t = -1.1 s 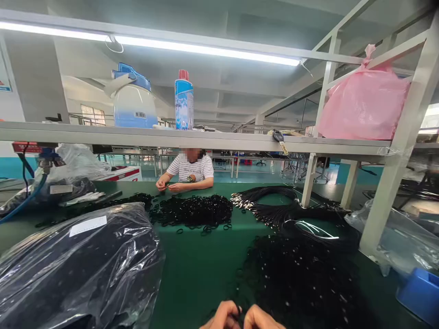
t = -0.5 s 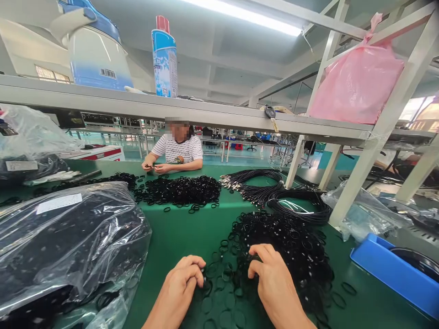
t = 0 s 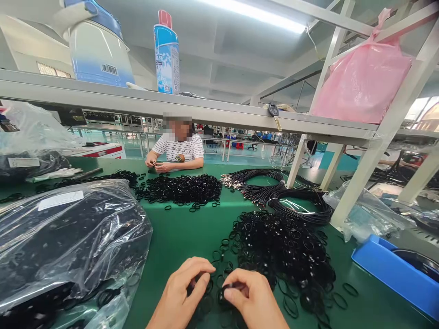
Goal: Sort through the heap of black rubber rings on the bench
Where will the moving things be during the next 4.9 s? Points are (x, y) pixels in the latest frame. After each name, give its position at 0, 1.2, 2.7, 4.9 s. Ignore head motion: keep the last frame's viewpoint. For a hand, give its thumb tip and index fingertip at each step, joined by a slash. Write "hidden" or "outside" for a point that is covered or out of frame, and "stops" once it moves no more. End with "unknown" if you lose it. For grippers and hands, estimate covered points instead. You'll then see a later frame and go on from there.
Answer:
black rubber ring: (225, 292) hidden (224, 279) (221, 285)
left hand: (211, 274)/(220, 275) (200, 285)/(210, 289) (222, 284)/(227, 285) (213, 287)/(217, 297)

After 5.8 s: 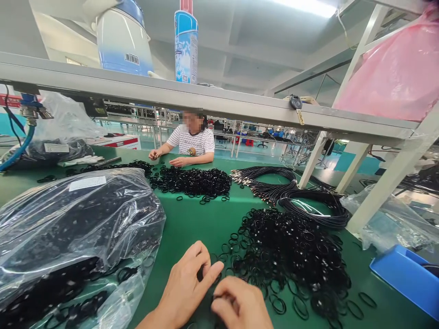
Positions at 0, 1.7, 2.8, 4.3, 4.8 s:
black rubber ring: hidden hidden (225, 274) (222, 271) (214, 267)
left hand: (220, 262)/(207, 280) (210, 257)/(214, 260) (232, 277)/(234, 286) (228, 271)/(227, 273) (221, 260)/(220, 261)
right hand: (216, 310)/(212, 310) (218, 325)/outside (236, 277)/(239, 273) (244, 269)/(238, 258) (248, 268)/(236, 263)

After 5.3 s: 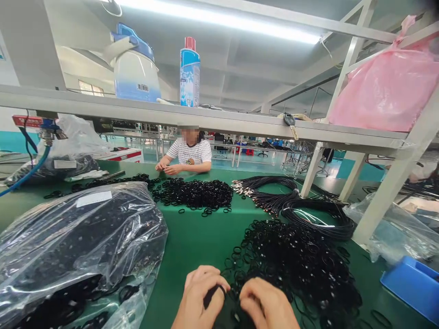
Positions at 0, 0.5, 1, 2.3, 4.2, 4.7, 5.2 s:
left hand: (221, 289)/(230, 292) (232, 293)/(241, 291) (227, 276)/(227, 290) (232, 286)/(238, 288) unknown
right hand: (250, 297)/(243, 305) (251, 302)/(245, 307) (256, 279)/(256, 285) (259, 296)/(242, 291) unknown

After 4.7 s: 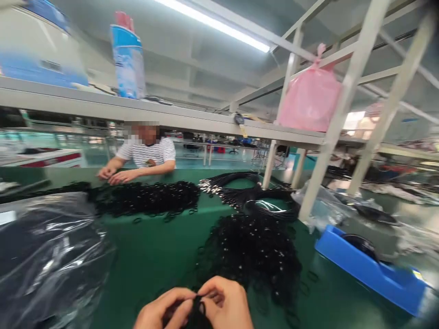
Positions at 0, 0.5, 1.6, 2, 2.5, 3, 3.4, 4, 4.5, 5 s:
black rubber ring: (198, 301) (192, 307) (189, 304) (198, 307) (197, 313) hidden hidden hidden hidden hidden
small bunch of black rubber rings: hidden hidden hidden hidden hidden hidden hidden hidden outside (214, 316)
right hand: (204, 305)/(194, 301) (199, 310)/(187, 304) (196, 309)/(190, 303) (203, 303)/(199, 307) (209, 306)/(202, 312) (198, 309)/(196, 318) (227, 277)/(220, 281) (218, 295)/(204, 295) outside (209, 316)/(208, 303)

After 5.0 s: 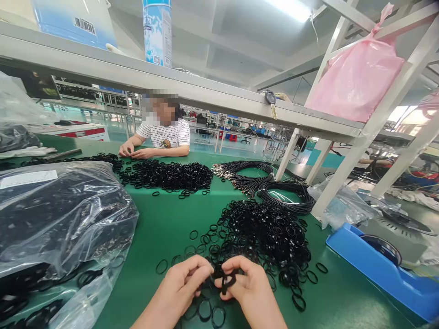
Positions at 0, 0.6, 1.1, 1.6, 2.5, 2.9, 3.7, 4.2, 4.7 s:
small bunch of black rubber rings: (228, 281) (228, 280) (235, 273) (203, 281) (202, 276) hidden hidden hidden hidden
black rubber ring: hidden hidden hidden hidden hidden hidden hidden (227, 288) (231, 279)
left hand: (213, 267)/(214, 279) (215, 270)/(210, 279) (213, 266)/(209, 278) (215, 278)/(216, 263) (212, 273)/(217, 273) (208, 273)/(220, 265) (209, 272)/(219, 273) (221, 285)/(229, 274) (213, 268)/(210, 273)
right hand: (223, 280)/(222, 270) (231, 274)/(218, 271) (237, 270)/(231, 273) (224, 277)/(216, 279) (233, 276)/(226, 267) (239, 266)/(230, 267) (234, 288)/(223, 290) (228, 295)/(218, 291) (228, 280)/(222, 272)

